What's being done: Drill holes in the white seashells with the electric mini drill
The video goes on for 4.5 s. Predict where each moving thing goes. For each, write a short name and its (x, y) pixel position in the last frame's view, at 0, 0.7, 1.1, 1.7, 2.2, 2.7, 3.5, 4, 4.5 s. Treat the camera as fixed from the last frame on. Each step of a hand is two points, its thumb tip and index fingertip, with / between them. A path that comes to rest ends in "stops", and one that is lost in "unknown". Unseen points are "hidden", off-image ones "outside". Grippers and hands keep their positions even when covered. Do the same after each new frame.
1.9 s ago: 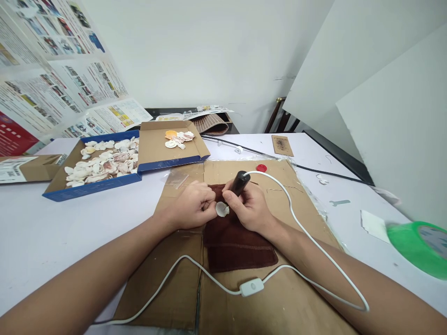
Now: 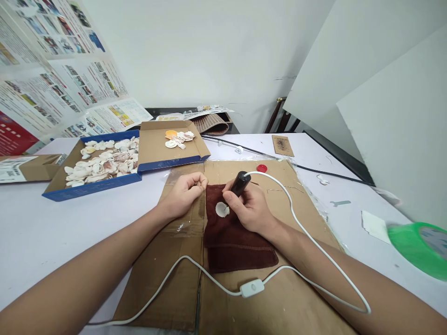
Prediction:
black corded mini drill: (239, 186) (238, 186) (237, 185) (237, 184) (249, 182) (289, 168) (265, 203) (260, 206) (259, 206)
left hand: (204, 189)/(199, 191) (199, 192)/(199, 199) (202, 194)/(204, 200) (202, 196)/(206, 201) (225, 220)/(224, 203) (220, 210)/(218, 200) stops
right hand: (221, 191)/(231, 200) (222, 192)/(230, 201) (221, 191)/(225, 197) (220, 190)/(226, 197) (234, 180)/(235, 190) (262, 153)/(280, 165) (243, 196)/(247, 200) (238, 199)/(243, 204) (237, 200)/(243, 205)

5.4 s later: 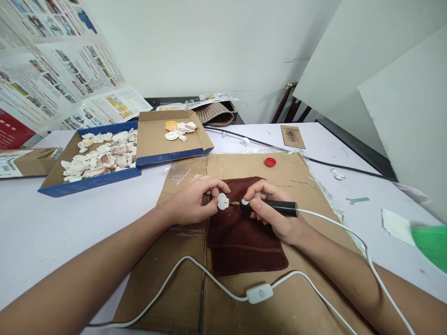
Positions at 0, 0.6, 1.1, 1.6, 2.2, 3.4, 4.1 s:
left hand: (217, 200)/(228, 196) (217, 203)/(228, 198) (225, 214)/(230, 200) (232, 237)/(231, 201) (234, 229)/(235, 189) (231, 217)/(233, 198) (226, 215)/(232, 200)

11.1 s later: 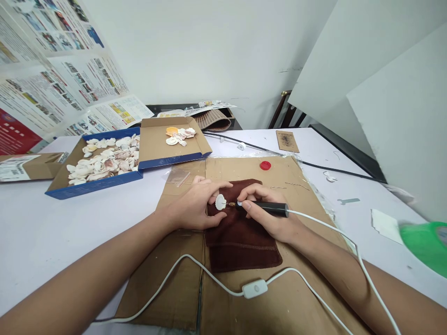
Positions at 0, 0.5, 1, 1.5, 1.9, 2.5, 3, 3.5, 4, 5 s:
right hand: (240, 202)/(241, 203) (237, 200)/(247, 201) (251, 196)/(241, 202) stops

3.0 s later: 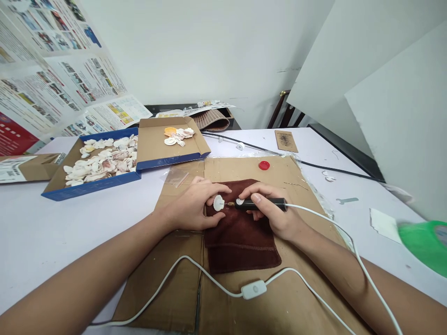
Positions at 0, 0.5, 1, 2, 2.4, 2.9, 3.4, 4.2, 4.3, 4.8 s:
black corded mini drill: (260, 204) (260, 208) (260, 207) (260, 206) (260, 206) (258, 216) (246, 235) (252, 227) (254, 229) (256, 233)
left hand: (222, 214)/(229, 196) (222, 214)/(229, 195) (221, 214)/(230, 195) (221, 214)/(231, 191) (220, 213)/(232, 190) (221, 213)/(231, 190) (217, 196)/(227, 189) (219, 192)/(223, 194) (219, 192)/(223, 195) (220, 199)/(228, 199)
right hand: (245, 194)/(240, 200) (245, 198)/(239, 203) (246, 198)/(239, 203) (246, 195)/(241, 201) (246, 194)/(240, 200) (245, 210)/(237, 208) (233, 230)/(229, 225) (238, 219)/(233, 215) (239, 220)/(235, 217) (241, 225)/(237, 222)

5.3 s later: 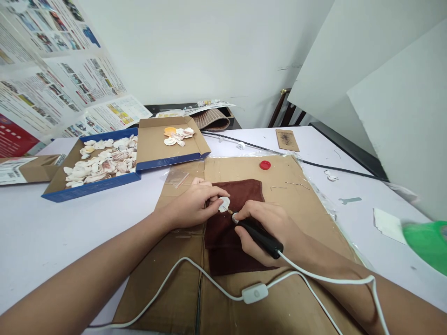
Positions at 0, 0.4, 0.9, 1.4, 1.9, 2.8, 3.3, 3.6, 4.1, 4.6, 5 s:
black corded mini drill: (257, 234) (259, 235) (260, 235) (260, 235) (260, 235) (260, 231) (264, 228) (262, 227) (261, 229) (262, 226) (265, 215)
right hand: (242, 226)/(240, 225) (234, 221)/(240, 222) (236, 221)/(241, 221) (237, 222)/(243, 223) (238, 223)/(242, 221) (236, 220)/(243, 220) (237, 218)/(244, 220) (237, 217)/(243, 218) (238, 218)/(244, 220) (238, 217)/(245, 217) (238, 209)/(246, 211)

